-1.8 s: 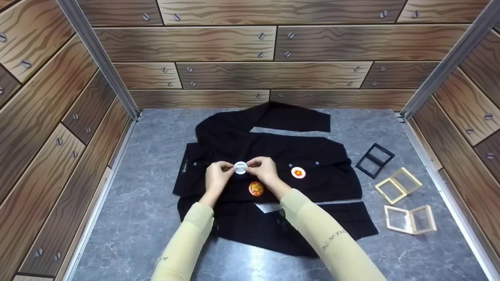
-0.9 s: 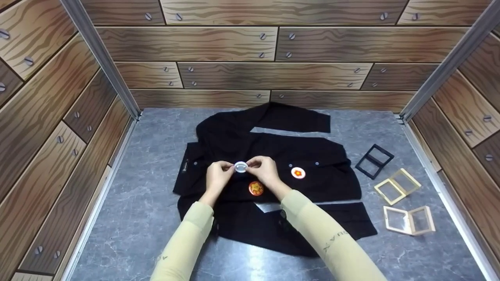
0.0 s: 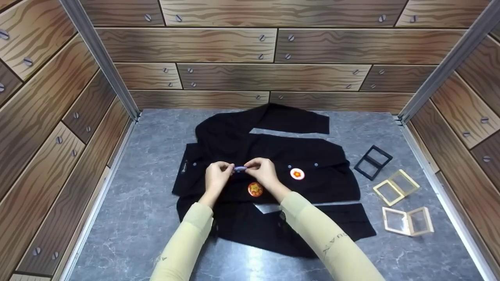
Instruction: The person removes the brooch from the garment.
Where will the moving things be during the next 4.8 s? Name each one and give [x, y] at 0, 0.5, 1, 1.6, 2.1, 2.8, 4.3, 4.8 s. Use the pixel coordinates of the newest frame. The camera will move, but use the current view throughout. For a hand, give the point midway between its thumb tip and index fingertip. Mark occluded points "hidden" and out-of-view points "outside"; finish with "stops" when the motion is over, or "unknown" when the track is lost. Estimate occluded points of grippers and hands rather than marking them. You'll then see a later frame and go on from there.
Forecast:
purple and yellow round brooch: [240, 169] [241, 169] [241, 169] [241, 170] [242, 170] [244, 171] [248, 171] [254, 170]
right hand: [254, 172] [256, 171] [255, 170] [255, 171] [256, 171] [256, 171] [261, 172] [267, 171]

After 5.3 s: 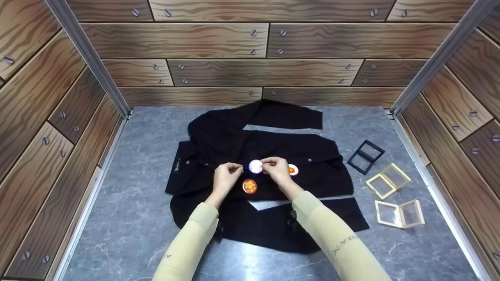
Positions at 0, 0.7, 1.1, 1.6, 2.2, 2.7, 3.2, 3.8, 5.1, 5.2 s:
purple and yellow round brooch: [255, 166] [264, 166] [268, 168] [277, 167] [287, 168] [297, 170] [304, 173] [312, 176] [324, 182] [325, 183]
left hand: [250, 171] [256, 173] [259, 174] [261, 174] [266, 175] [271, 177] [274, 178] [279, 181] [292, 188] [293, 189]
right hand: [269, 168] [277, 168] [281, 169] [290, 169] [300, 171] [308, 173] [315, 176] [323, 179] [334, 186] [335, 186]

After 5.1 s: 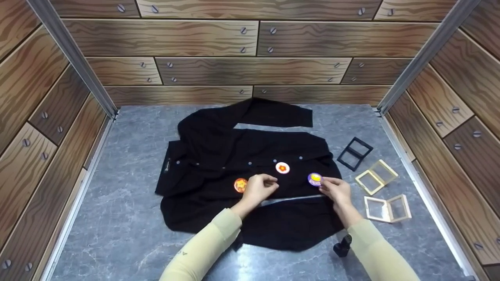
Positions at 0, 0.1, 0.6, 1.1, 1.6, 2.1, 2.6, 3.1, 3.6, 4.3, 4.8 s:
purple and yellow round brooch: [315, 180] [316, 180] [322, 183] [328, 186] [332, 189] [342, 194] [352, 200] [360, 201] [368, 206] [376, 210] [379, 211]
left hand: [284, 186] [285, 187] [292, 192] [299, 197] [302, 202] [308, 206] [313, 211] [316, 215] [319, 219] [318, 218] [315, 214]
right hand: [325, 183] [326, 183] [332, 186] [339, 191] [343, 194] [353, 199] [363, 204] [371, 206] [379, 212] [386, 215] [388, 217]

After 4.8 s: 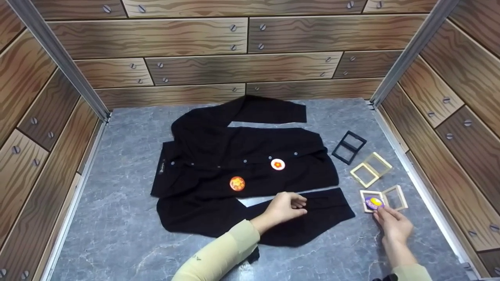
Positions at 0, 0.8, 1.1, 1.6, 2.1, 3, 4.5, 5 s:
left hand: [311, 209] [308, 207] [307, 207] [304, 207] [302, 204] [297, 203] [289, 202] [288, 202]
right hand: [383, 208] [384, 211] [386, 211] [388, 210] [385, 204] [368, 197] [345, 193] [338, 193]

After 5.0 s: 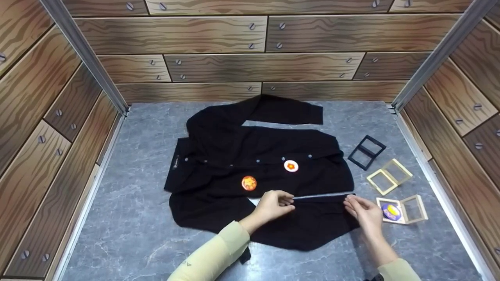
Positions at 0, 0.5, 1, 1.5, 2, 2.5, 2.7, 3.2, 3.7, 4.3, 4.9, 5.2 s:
left hand: [299, 205] [298, 205] [294, 204] [289, 202] [284, 202] [279, 200] [278, 200] [274, 199] [269, 197] [262, 193] [255, 187] [251, 185]
right hand: [352, 199] [347, 199] [340, 199] [334, 198] [327, 197] [320, 197] [316, 196] [307, 194] [303, 194] [296, 191] [287, 187] [282, 185]

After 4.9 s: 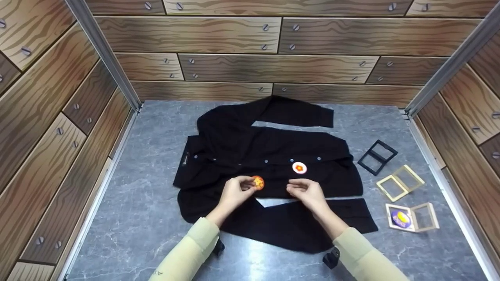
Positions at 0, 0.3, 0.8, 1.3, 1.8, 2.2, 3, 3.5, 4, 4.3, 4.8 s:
right hand: [295, 188] [290, 186] [282, 184] [276, 184] [270, 186] stops

